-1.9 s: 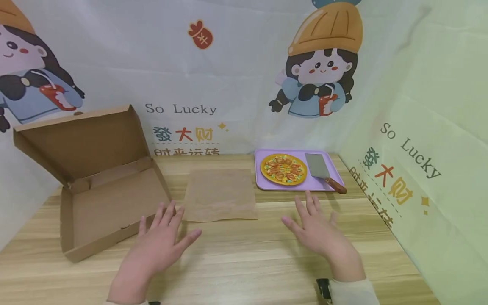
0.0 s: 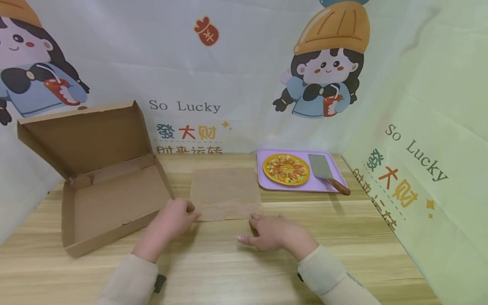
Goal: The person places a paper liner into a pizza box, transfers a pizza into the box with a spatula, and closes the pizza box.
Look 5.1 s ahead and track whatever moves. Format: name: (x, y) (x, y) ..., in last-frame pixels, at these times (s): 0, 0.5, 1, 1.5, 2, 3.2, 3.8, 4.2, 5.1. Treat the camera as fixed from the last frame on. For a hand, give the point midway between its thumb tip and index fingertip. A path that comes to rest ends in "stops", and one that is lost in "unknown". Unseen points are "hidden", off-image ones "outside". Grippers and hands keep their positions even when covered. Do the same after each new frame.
brown paper liner: (226, 194) (227, 194) (227, 192) (228, 192) (224, 189) (173, 184) (137, 189) (129, 192) (123, 198)
left hand: (195, 210) (192, 205) (191, 204) (193, 204) (190, 203) (143, 207) (107, 210) (90, 214) (85, 219)

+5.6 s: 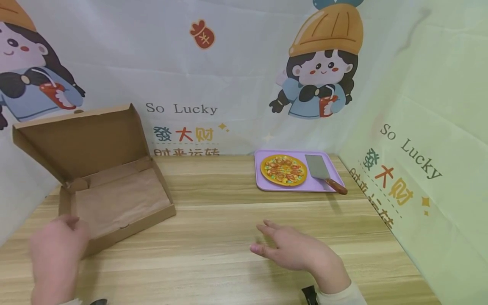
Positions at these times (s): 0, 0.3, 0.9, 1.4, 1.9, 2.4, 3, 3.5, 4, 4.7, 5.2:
cardboard pizza box: (104, 175) (104, 175) (104, 175) (104, 175) (104, 175) (104, 175) (104, 175) (104, 175) (105, 175) (109, 174) (116, 171)
left hand: (84, 217) (103, 203) (154, 203) (187, 214) (191, 218) (182, 221) (151, 217) (114, 219) (90, 233) (97, 226) (105, 225)
right hand: (247, 229) (250, 227) (257, 223) (263, 218) (275, 210) (286, 197) (304, 177) (310, 173) (316, 171) (317, 183) (318, 184)

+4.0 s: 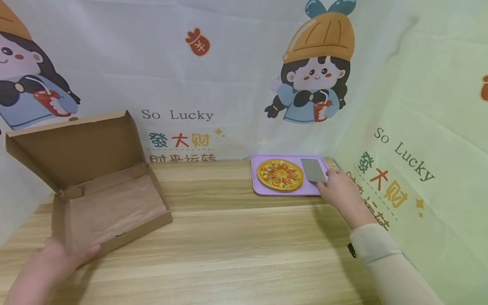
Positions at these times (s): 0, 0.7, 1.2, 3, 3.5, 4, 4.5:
cardboard pizza box: (100, 181) (104, 180) (111, 178) stops
metal spatula with wooden handle: (316, 174) (316, 175) (316, 176) (296, 192) (292, 203) (291, 201) (287, 200)
left hand: (84, 241) (91, 234) (99, 232) stops
right hand: (312, 175) (313, 186) (314, 187) (306, 198) (302, 204) (298, 200) (291, 199)

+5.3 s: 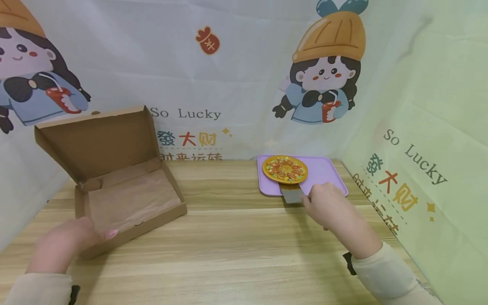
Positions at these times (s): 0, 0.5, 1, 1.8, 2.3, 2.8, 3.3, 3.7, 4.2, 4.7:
metal spatula with wooden handle: (294, 197) (294, 195) (292, 194) (290, 191) (289, 190) stops
right hand: (297, 201) (295, 203) (292, 203) (293, 203) (289, 204) (289, 202) stops

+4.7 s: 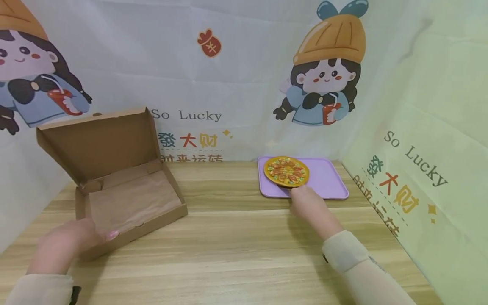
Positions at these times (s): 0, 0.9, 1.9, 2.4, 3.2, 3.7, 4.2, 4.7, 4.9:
metal spatula with wooden handle: (288, 189) (293, 192) (296, 189) (294, 184) (286, 180) (271, 179) (257, 181) (247, 185) (241, 188)
toy pizza: (287, 171) (286, 174) (287, 174) (286, 167) (275, 163) (258, 161) (243, 162) (231, 167) (225, 170)
right hand: (286, 201) (291, 199) (294, 195) (296, 190) (286, 184) (274, 183) (264, 185) (252, 188) (248, 190)

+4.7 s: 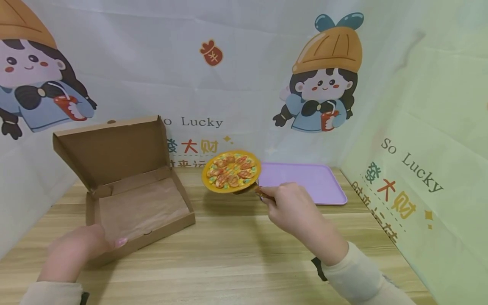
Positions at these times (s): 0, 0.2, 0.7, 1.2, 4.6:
metal spatula with wooden handle: (247, 189) (241, 192) (225, 195) (203, 198) (170, 190)
toy pizza: (232, 171) (226, 174) (207, 178) (184, 181) (136, 216)
right hand: (251, 192) (248, 194) (232, 196) (214, 200) (192, 205)

